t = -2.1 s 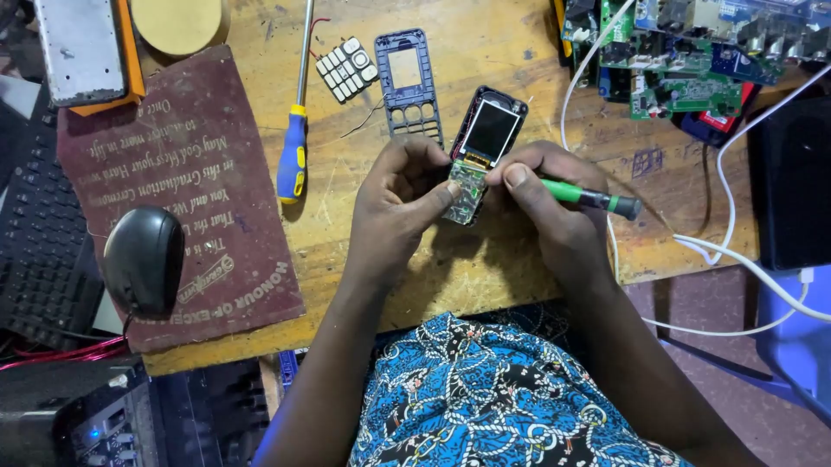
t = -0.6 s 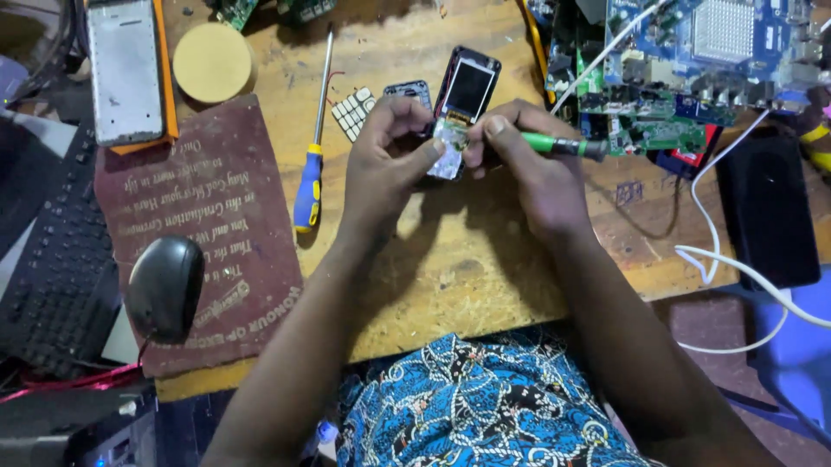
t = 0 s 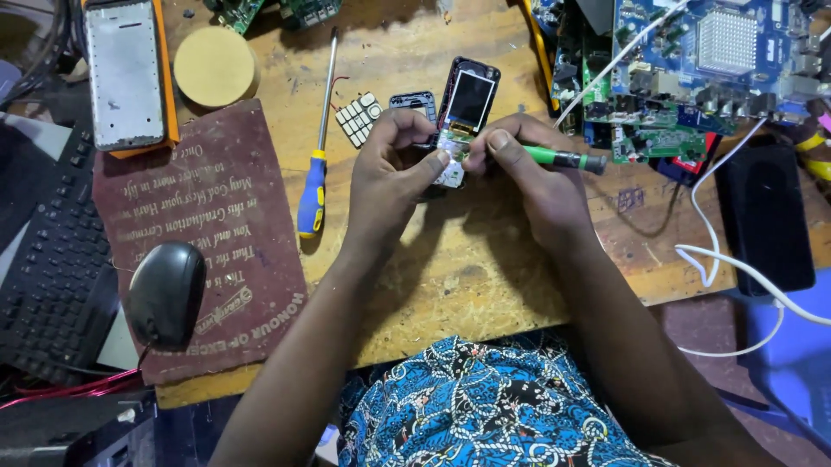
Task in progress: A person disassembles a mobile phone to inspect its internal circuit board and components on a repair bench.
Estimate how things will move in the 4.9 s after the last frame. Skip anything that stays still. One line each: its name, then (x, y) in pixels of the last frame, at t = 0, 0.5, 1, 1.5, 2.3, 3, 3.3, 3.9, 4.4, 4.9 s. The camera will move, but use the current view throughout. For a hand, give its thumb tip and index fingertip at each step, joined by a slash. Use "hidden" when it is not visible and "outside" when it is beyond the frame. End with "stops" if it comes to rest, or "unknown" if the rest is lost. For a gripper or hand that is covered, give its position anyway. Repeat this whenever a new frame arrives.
left hand: (447, 152)/(428, 125) (447, 152)/(426, 126) (446, 150)/(435, 122) (452, 152)/(440, 136) stops

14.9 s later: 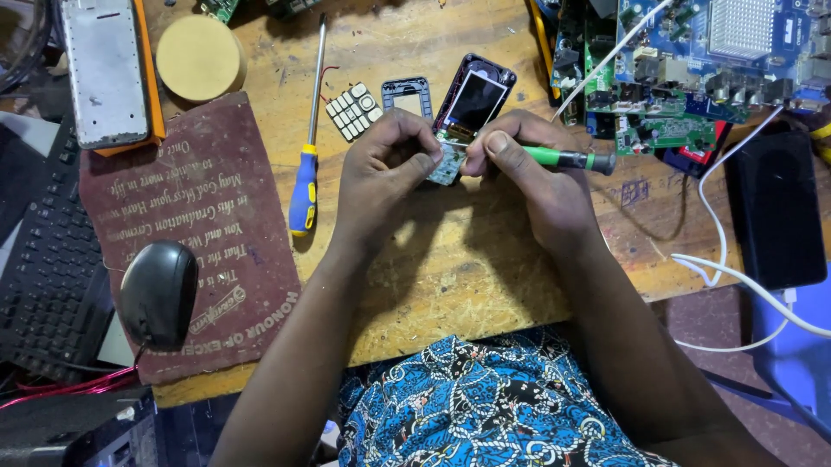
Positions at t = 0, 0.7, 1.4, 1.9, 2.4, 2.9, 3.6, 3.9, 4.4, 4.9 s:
opened mobile phone with exposed screen and circuit board: (466, 121) (466, 121) (458, 122) (442, 125) (444, 143) (443, 147) (443, 148) (440, 152) (451, 142) (447, 130)
green precision screwdriver: (540, 156) (543, 153) (556, 148) (520, 153) (514, 157) (510, 159) (509, 160) (506, 165) (521, 152) (547, 144)
left hand: (441, 154)/(435, 150) (441, 154)/(435, 150) (437, 152)/(427, 102) (428, 163)/(415, 119) (450, 174)/(440, 122) (440, 174)/(442, 110) (436, 185)/(444, 116) (435, 183)/(445, 120) (449, 196)/(445, 114) (444, 166)/(421, 102)
right hand: (485, 132)/(467, 153) (493, 127)/(471, 147) (516, 123)/(489, 136) (485, 129)/(472, 136) (475, 129)/(464, 135) (466, 138)/(455, 143) (468, 141)/(459, 145) (464, 144)/(454, 150) (486, 126)/(474, 131) (500, 133)/(493, 131)

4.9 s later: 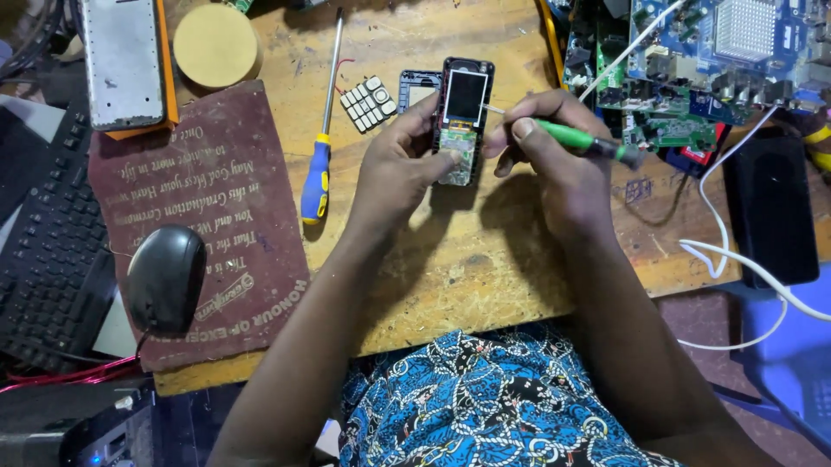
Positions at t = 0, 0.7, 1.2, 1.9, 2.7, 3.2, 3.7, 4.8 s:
green precision screwdriver: (562, 134) (537, 144) stops
left hand: (458, 156)/(436, 94) (461, 166)/(451, 97) (461, 166)/(454, 97) (459, 166)/(454, 95) (460, 165)/(453, 95) (459, 159)/(457, 98) (453, 156)/(451, 97) (454, 151)/(449, 108)
right hand: (517, 122)/(509, 120) (489, 136)/(489, 134) (491, 138)/(491, 136) (489, 136)/(488, 137) (492, 137)/(492, 137) (494, 138)/(495, 140) (497, 142)/(500, 141) (494, 133)/(494, 132)

